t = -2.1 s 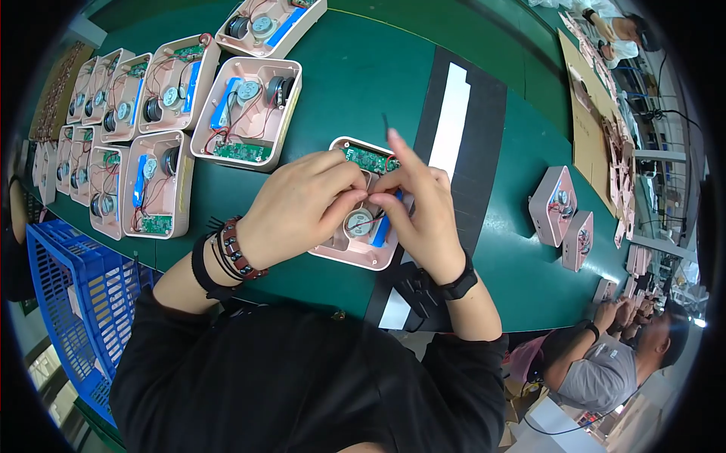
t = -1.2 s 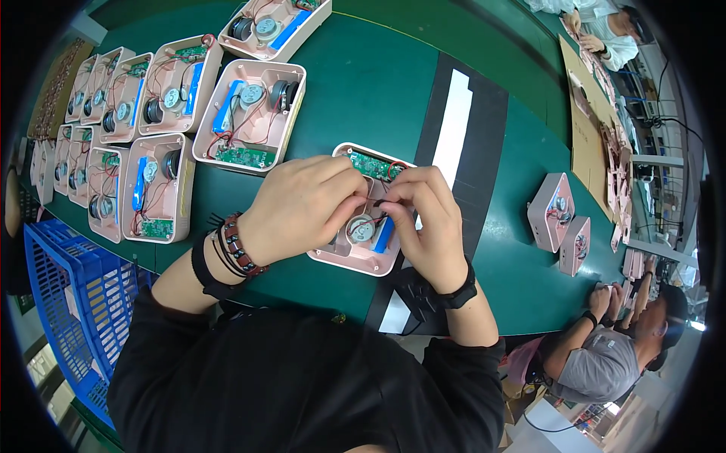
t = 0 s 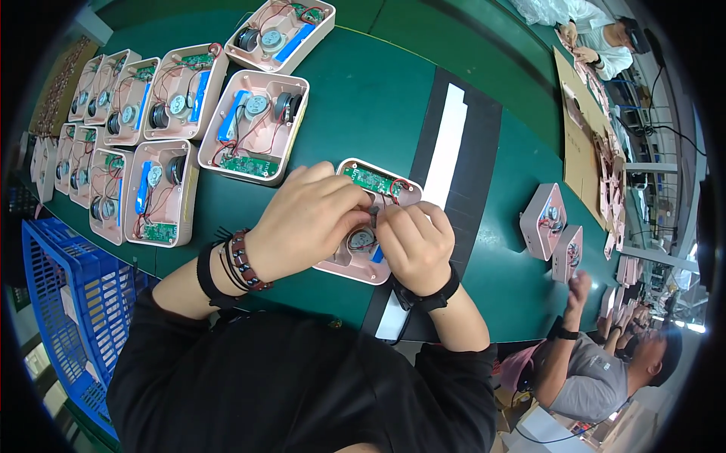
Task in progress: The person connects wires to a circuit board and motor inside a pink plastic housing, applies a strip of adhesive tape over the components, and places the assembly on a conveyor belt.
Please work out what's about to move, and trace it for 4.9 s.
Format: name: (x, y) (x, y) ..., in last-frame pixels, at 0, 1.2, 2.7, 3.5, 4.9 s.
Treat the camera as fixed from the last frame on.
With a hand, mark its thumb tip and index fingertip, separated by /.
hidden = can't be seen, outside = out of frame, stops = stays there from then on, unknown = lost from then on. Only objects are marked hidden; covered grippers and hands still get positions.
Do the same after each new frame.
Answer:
pink plastic housing with electronics: (365, 222) (365, 222) (365, 222) (371, 213) (558, 205)
pink plastic housing with electronics: hidden hidden hidden outside (394, 244)
left hand: (360, 216)/(358, 209) (364, 213)/(355, 210) (354, 207)/(356, 208) (291, 34)/outside (370, 285)/(384, 277)
right hand: (381, 225)/(381, 217) (376, 218)/(385, 212) (376, 214)/(381, 211) (367, 264)/(370, 259) (447, 92)/(451, 90)

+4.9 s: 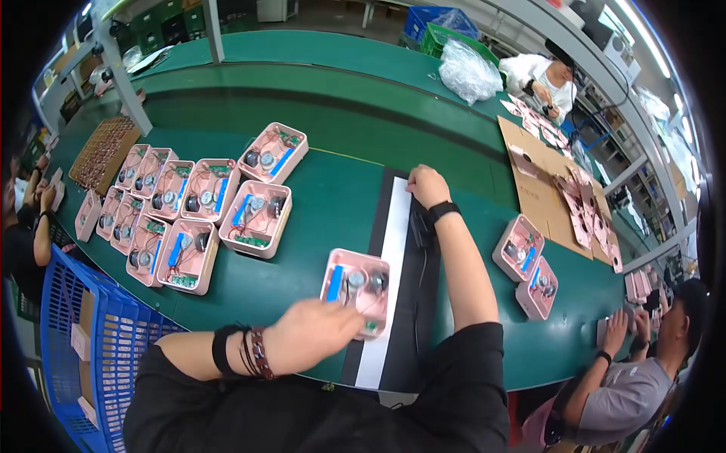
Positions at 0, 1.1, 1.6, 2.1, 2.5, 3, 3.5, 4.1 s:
black adhesive tape strip: hidden hidden hidden hidden (350, 283) (353, 260) (381, 290) (358, 312)
left hand: (341, 329)/(351, 320) (322, 346)/(338, 341) (309, 376)/(335, 345) (342, 397)/(377, 336) (345, 327)/(353, 304) (352, 320)/(355, 300) (336, 314)/(341, 309) (340, 315)/(340, 307)
right hand: (408, 187)/(411, 184) (331, 353)/(330, 351) (329, 371)/(324, 363) (347, 381)/(346, 374) (374, 337)/(364, 288) (361, 319)/(355, 267) (366, 317)/(370, 293) (357, 318)/(365, 313)

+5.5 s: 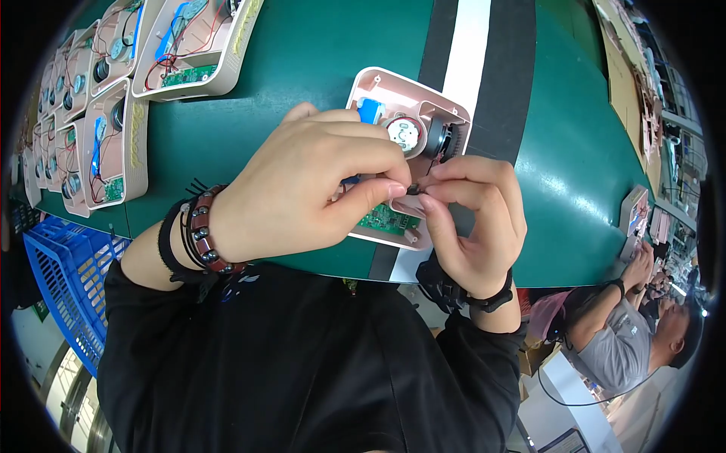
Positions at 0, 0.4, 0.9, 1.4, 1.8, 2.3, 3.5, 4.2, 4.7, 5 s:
pink plastic housing with electronics: (404, 157) (404, 157) (404, 157) (404, 157) (404, 157) (404, 157) (511, 132) (612, 208) stops
black adhesive tape strip: (413, 189) (408, 190) (402, 185) (400, 188) (398, 190) (396, 193) hidden hidden hidden hidden
right hand: (417, 198)/(430, 191) (425, 178)/(431, 170) (397, 193)/(416, 177) (407, 187)/(419, 184) (417, 199)/(416, 203) (397, 196)/(409, 194) (496, 196)/(510, 199) (481, 179)/(478, 138) (439, 267)/(423, 252) (439, 274)/(428, 268)

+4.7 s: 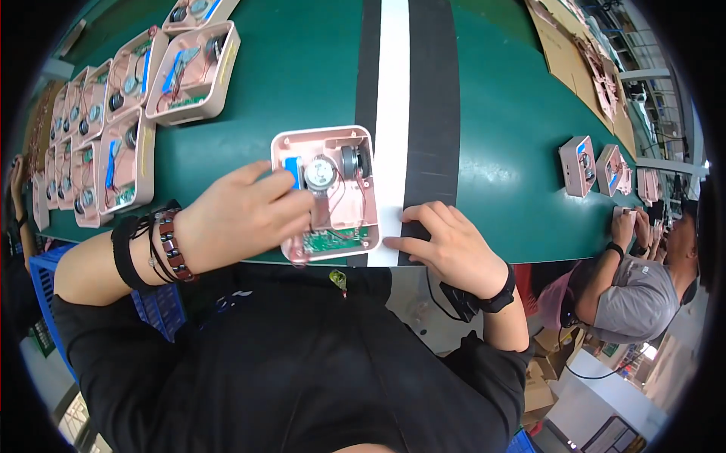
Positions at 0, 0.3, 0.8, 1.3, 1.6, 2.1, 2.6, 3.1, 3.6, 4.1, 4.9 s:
black adhesive tape strip: hidden hidden (438, 258) (360, 277) (398, 300) (337, 149) (327, 149) (343, 160) (327, 198) (327, 219) (325, 215)
left hand: (279, 218)/(288, 215) (285, 223)/(295, 212) (285, 222)/(298, 208) (328, 287)/(337, 272) (336, 272)/(340, 241) (300, 218)/(296, 200) (301, 218)/(300, 212) (303, 216)/(300, 211) (309, 215)/(301, 210) (309, 223)/(301, 218) (313, 221)/(307, 214)
right hand: (416, 256)/(396, 241) (417, 261)/(405, 256) (445, 263)/(448, 257) (361, 289)/(354, 285) (373, 285)/(371, 267) (345, 233)/(318, 167) (343, 212)/(321, 165) (339, 211)/(340, 201) (335, 208)/(334, 189) (337, 218)/(330, 206) (335, 219)/(333, 203)

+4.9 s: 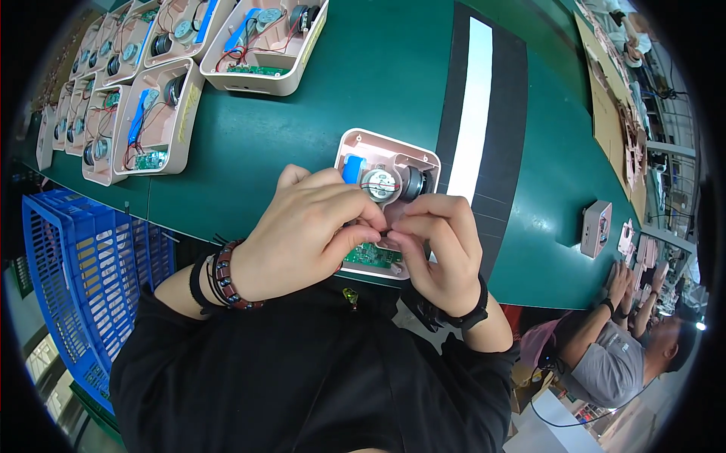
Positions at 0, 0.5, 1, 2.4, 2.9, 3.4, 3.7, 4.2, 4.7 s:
pink plastic housing with electronics: (383, 204) (383, 204) (383, 204) (383, 204) (383, 204) (383, 204) (381, 214) (495, 172) (593, 199)
left hand: (369, 235)/(366, 228) (366, 228)/(361, 226) (368, 230)/(365, 224) (366, 241)/(358, 236) (364, 231)/(359, 232) (369, 227)/(368, 230) (353, 229)/(358, 223) outside outside
right hand: (391, 238)/(400, 225) (388, 234)/(393, 225) (382, 233)/(393, 220) (388, 243)/(395, 240) (383, 233)/(390, 230) (393, 230)/(393, 228) (395, 244)/(399, 232) (477, 242)/(483, 234) (569, 226)/(581, 223)

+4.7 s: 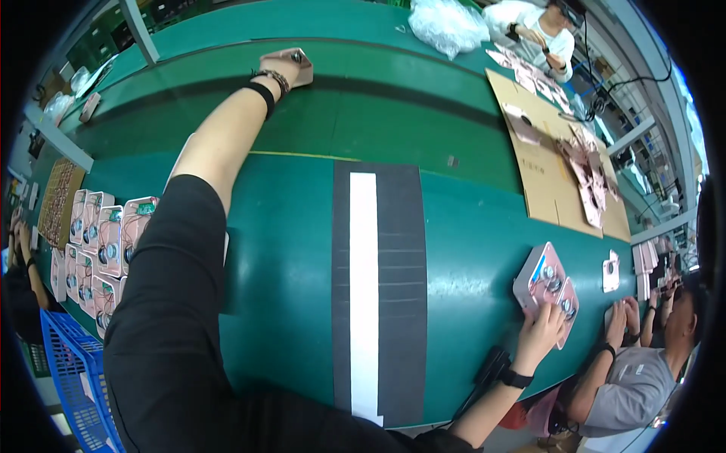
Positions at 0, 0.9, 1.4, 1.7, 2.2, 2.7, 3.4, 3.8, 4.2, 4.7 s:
pink plastic housing with electronics: (540, 280) (537, 332) stops
pink plastic housing with electronics: (288, 67) (302, 349) (301, 361) stops
black adhesive tape strip: hidden (388, 409) (415, 393) (316, 407) (331, 344) (289, 351) (326, 346) (312, 374) (313, 368) (321, 374)
left hand: (288, 70)/(293, 62) (292, 389)/(302, 386) (302, 408)/(304, 401) (304, 423)/(311, 414) (310, 391)/(314, 380) (290, 375)/(298, 365) (295, 373)/(293, 373) (296, 370)/(293, 374) (294, 370)/(293, 373) (300, 372)/(298, 371)
right hand: (529, 311)/(540, 303) (389, 404)/(394, 401) (413, 399)/(412, 403) (319, 422)/(318, 429) (341, 384)/(322, 369) (320, 373)/(287, 363) (323, 375)/(308, 360) (321, 373)/(325, 368) (320, 374)/(319, 366) (328, 375)/(322, 374)

